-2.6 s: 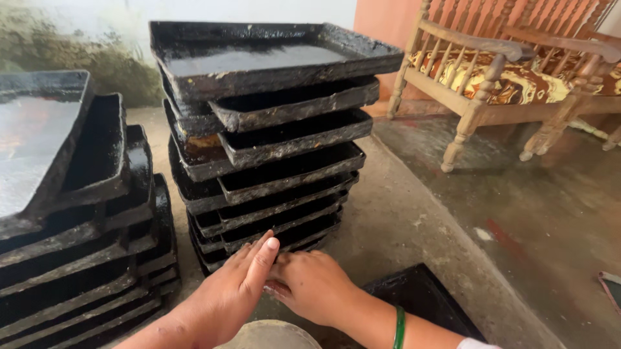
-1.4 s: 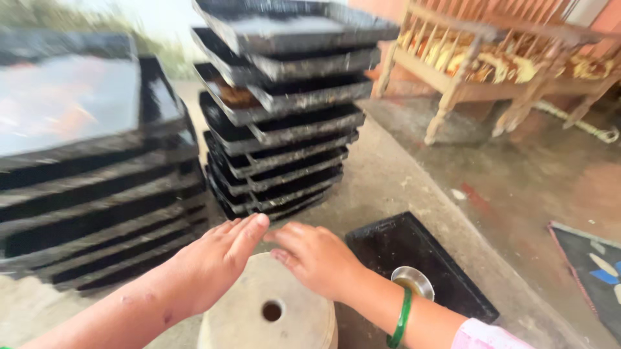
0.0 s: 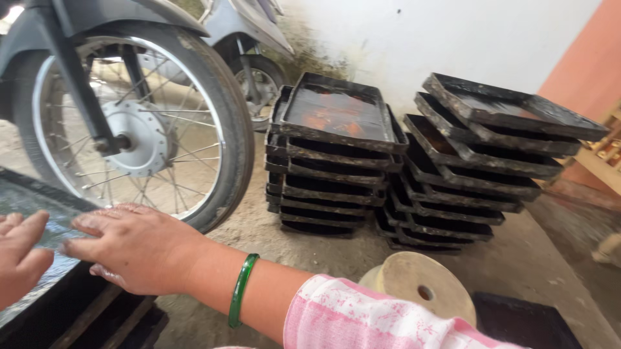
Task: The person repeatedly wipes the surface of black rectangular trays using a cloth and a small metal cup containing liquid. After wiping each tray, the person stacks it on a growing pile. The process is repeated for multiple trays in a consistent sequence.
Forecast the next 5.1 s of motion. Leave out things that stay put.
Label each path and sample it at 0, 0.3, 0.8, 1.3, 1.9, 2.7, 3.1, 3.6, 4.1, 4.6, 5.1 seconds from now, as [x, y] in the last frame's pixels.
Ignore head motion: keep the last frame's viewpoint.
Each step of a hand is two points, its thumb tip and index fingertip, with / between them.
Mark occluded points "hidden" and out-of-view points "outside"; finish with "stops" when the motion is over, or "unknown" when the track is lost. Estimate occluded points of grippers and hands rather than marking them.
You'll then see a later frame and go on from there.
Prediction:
black rectangular tray: [24, 233] [7, 227] [71, 187] [261, 195] [420, 290] [409, 278] stops
brown oily cloth: hidden hidden hidden hidden hidden outside outside outside outside [591, 261] [464, 268]
left hand: [44, 260]/[49, 234] [34, 305]/[32, 237] [88, 300]/[69, 196] [312, 263]/[294, 176] [478, 280]/[483, 265] [531, 299]/[571, 288] [560, 346]/outside [578, 347]/outside [531, 276]/[548, 267] [478, 235]/[465, 228] [400, 234]/[401, 225]
right hand: [96, 273]/[70, 249] [69, 285]/[48, 283] [143, 243]/[135, 241] [398, 240]/[395, 236] outside [589, 329]/[581, 320] outside outside outside [581, 251]/[566, 244] [465, 273]/[472, 258]

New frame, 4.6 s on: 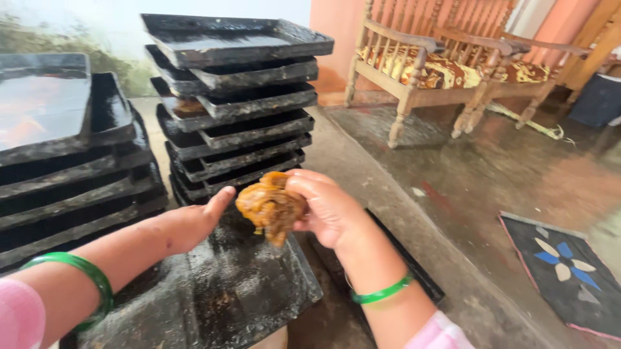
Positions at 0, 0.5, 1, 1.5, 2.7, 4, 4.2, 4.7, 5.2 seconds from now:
brown oily cloth: [270, 206] [202, 259] [179, 259] [85, 306] [81, 299] [143, 276] [136, 248] [254, 255] [147, 331]
left hand: [225, 202]/[225, 194] [148, 243]/[160, 224] [94, 273]/[125, 231] [82, 221]/[89, 235] [45, 217]/[63, 252] [125, 228]/[123, 219] [134, 235]/[130, 219] [134, 231]/[125, 235] [101, 228]/[88, 243]
right hand: [288, 185]/[278, 182] [223, 253]/[235, 227] [193, 273]/[189, 246] [90, 308]/[81, 295] [88, 311]/[73, 307] [133, 304]/[125, 285] [150, 264]/[137, 259] [268, 265]/[256, 252] outside/[135, 346]

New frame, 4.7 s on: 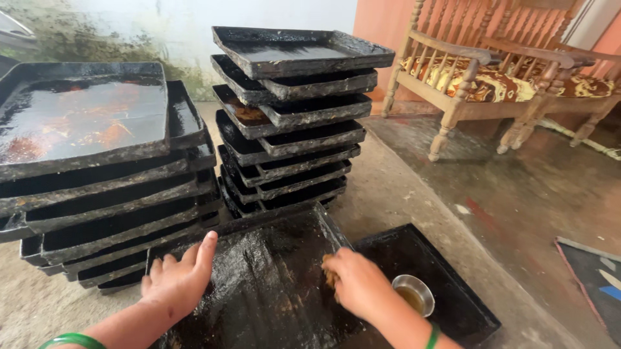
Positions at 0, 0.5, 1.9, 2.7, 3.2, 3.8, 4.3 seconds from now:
brown oily cloth: [332, 271] [225, 337] [211, 256] [322, 319] [277, 331] [264, 339] [329, 266]
left hand: [210, 238]/[196, 240] [185, 234]/[166, 246] [141, 226]/[149, 240] [161, 220]/[155, 242] [240, 208]/[247, 227] [263, 209]/[263, 229] [322, 189]/[315, 206]
right hand: [338, 281]/[325, 267] outside [219, 264]/[203, 251] [339, 326]/[317, 328] [282, 341]/[274, 341] outside/[260, 332] [340, 265]/[333, 246]

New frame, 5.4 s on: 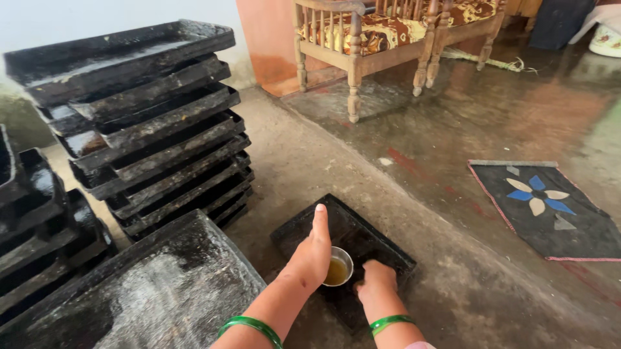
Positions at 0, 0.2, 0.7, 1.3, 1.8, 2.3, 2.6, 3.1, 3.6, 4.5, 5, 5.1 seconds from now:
black rectangular tray: [141, 301] [141, 301] [141, 301] [143, 330] [127, 302] [206, 220] [264, 189] [318, 162] [323, 154] [296, 171] [286, 183] [288, 184]
left hand: [320, 208]/[318, 233] [276, 198]/[280, 215] [69, 238]/[97, 245] outside/[41, 295] outside/[12, 288] [34, 231]/[105, 225] [98, 188]/[147, 195] [204, 137]/[229, 156] [250, 138]/[265, 155] [247, 149]/[246, 164] [254, 154]/[255, 173] [255, 155]/[257, 176]
right hand: [366, 263]/[366, 264] [305, 237]/[302, 236] outside outside outside [174, 297]/[154, 286] [248, 223]/[233, 212] [309, 159]/[294, 159] [304, 156]/[296, 153] [261, 171]/[262, 168] [312, 189]/[302, 194] [318, 191]/[309, 195]

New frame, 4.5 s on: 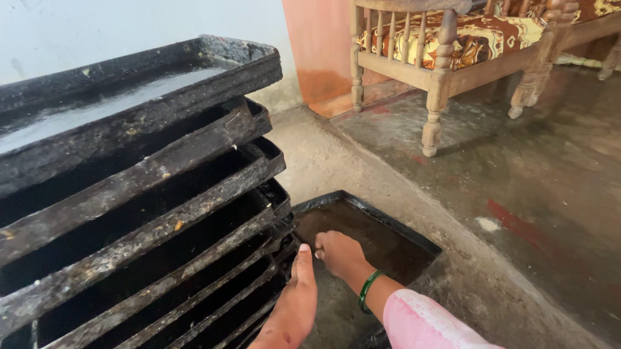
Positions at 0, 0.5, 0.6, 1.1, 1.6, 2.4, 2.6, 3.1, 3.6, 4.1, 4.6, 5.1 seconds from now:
black rectangular tray: [364, 238] [349, 251] [351, 252] [349, 247] [348, 230] [356, 236] [354, 233] [347, 232] [349, 224] [377, 198] [394, 69] outside
left hand: [303, 249]/[299, 256] [314, 248]/[311, 265] [314, 248]/[313, 268] [309, 257]/[310, 275] [318, 259]/[318, 288] [324, 255]/[323, 274] [328, 256]/[327, 272] [316, 258]/[319, 267] [317, 252]/[321, 263] [332, 228]/[335, 243] [273, 155]/[278, 130] unknown
right hand: [318, 254]/[321, 249] [395, 284]/[379, 289] [406, 289]/[390, 292] [394, 286]/[392, 284] [390, 270]/[385, 269] [373, 288]/[373, 288] [377, 280]/[376, 280] [370, 283]/[365, 283] [365, 283]/[357, 280] [392, 259]/[377, 250] [408, 167]/[392, 160] [327, 21]/[305, 19]

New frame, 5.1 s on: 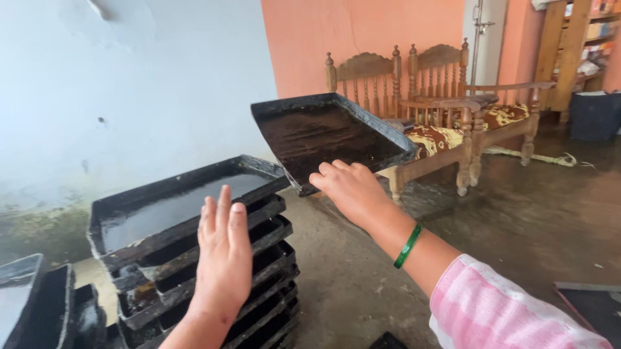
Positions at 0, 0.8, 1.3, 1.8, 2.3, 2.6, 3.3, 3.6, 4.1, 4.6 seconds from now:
black rectangular tray: [330, 139] [175, 200] [168, 203] [155, 207] [158, 204] [162, 204] outside outside outside outside
left hand: [236, 206]/[221, 188] [145, 249]/[121, 227] [124, 254]/[111, 249] [88, 260]/[75, 260] [120, 255]/[97, 248] [127, 259]/[101, 256] outside outside outside outside
right hand: [327, 188]/[321, 187] [165, 244]/[158, 241] [147, 245]/[138, 239] [173, 227]/[154, 224] [190, 220]/[170, 215] [192, 223]/[173, 218] [41, 274]/[6, 271] outside outside outside

